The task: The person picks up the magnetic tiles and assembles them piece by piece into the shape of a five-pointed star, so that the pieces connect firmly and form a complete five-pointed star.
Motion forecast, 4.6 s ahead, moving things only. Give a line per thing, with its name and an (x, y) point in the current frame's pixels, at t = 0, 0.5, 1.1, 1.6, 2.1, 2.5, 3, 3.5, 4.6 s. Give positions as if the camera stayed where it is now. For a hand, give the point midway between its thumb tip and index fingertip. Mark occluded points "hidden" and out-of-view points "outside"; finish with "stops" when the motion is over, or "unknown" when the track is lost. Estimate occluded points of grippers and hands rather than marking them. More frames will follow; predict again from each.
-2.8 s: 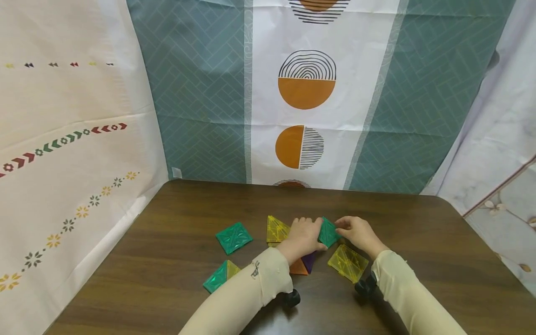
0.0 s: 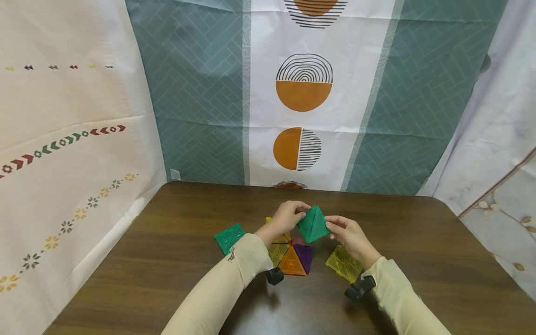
green magnetic tile pair: (313, 224) (309, 226) (307, 229) stops
left hand: (307, 211) (309, 215) (309, 218) (307, 221) (303, 213) (308, 215) (317, 226) (327, 248) (338, 269)
right hand: (323, 223) (318, 230) (315, 234) (312, 233) (319, 228) (321, 226) (327, 231) (335, 239) (351, 256)

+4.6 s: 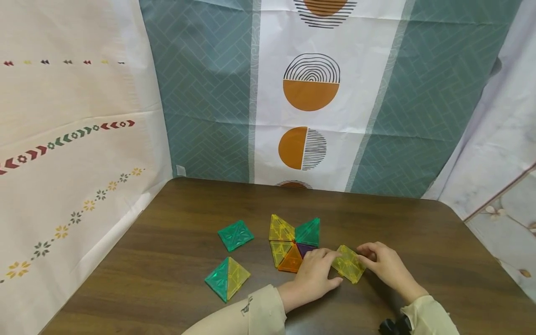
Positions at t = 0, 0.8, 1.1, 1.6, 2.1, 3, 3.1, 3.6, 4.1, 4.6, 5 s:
yellow magnetic tile pair: (348, 264) (347, 263) (347, 265) (348, 266) (351, 265) (348, 259) (349, 261) (350, 264) (344, 265) (340, 264) (331, 261)
left hand: (341, 269) (340, 267) (341, 268) (342, 267) (338, 257) (334, 245) (335, 246) (337, 261) (335, 270) (329, 267) (325, 263)
right hand: (354, 256) (354, 262) (352, 262) (354, 255) (357, 253) (356, 248) (355, 248) (352, 251) (346, 251) (339, 248) (328, 244)

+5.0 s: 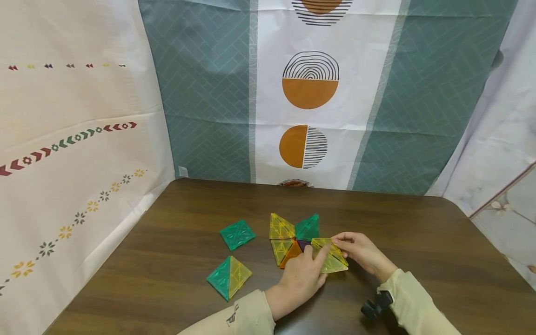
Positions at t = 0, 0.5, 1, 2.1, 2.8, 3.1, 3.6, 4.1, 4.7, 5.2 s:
yellow magnetic tile pair: (332, 257) (325, 254) (322, 252) (318, 249) stops
green and yellow magnetic tile pair: (229, 277) (229, 277) (229, 277) (229, 277) (229, 277) (229, 277) (229, 277) (232, 272) (237, 272) (240, 271)
left hand: (327, 261) (319, 259) (316, 256) (306, 251) (263, 255) (247, 259) (232, 274) (230, 282) stops
right hand: (330, 242) (320, 240) (319, 242) (329, 237) (323, 233) (307, 241) (277, 259) (256, 268) (248, 274) (250, 273)

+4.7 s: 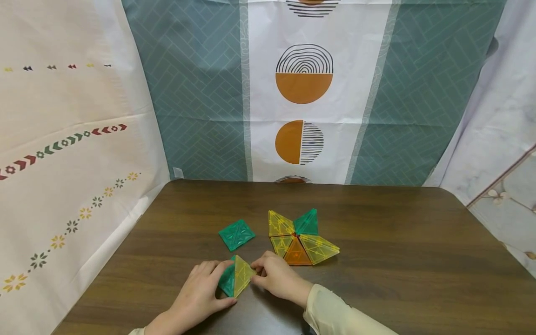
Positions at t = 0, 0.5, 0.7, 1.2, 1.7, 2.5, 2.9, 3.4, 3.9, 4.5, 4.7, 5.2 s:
green and yellow magnetic tile pair: (235, 276) (238, 275) (240, 273) (254, 265) (269, 262) (291, 260) (292, 259) (294, 259) (294, 260) (293, 259) (288, 260) (288, 260)
left hand: (232, 283) (234, 282) (235, 280) (249, 273) (267, 268) (290, 262) (292, 262) (294, 263) (294, 265) (289, 262) (281, 256) (251, 234)
right hand: (248, 275) (250, 274) (253, 269) (270, 260) (288, 259) (305, 265) (306, 265) (307, 265) (305, 268) (305, 263) (305, 255) (288, 234)

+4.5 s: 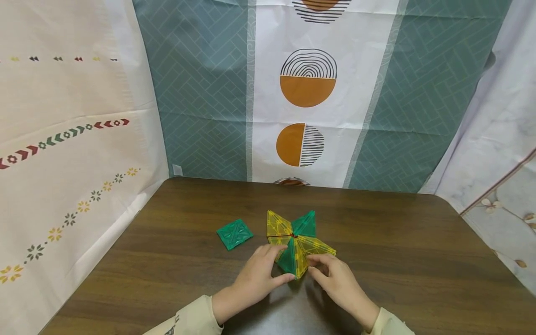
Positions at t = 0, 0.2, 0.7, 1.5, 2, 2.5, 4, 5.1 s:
green magnetic tile pair: (234, 234) (234, 234) (234, 234) (234, 234) (233, 233) (232, 233) (248, 228) (264, 245)
left hand: (288, 262) (280, 256) (251, 234) (229, 236) (228, 236) (229, 236) (232, 225) (251, 254)
right hand: (304, 264) (304, 256) (288, 234) (250, 223) (243, 230) (242, 234) (251, 213) (255, 228)

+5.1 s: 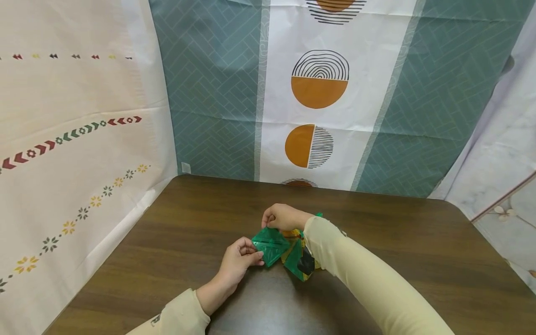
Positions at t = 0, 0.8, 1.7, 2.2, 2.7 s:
right hand: (263, 228) (261, 237) stops

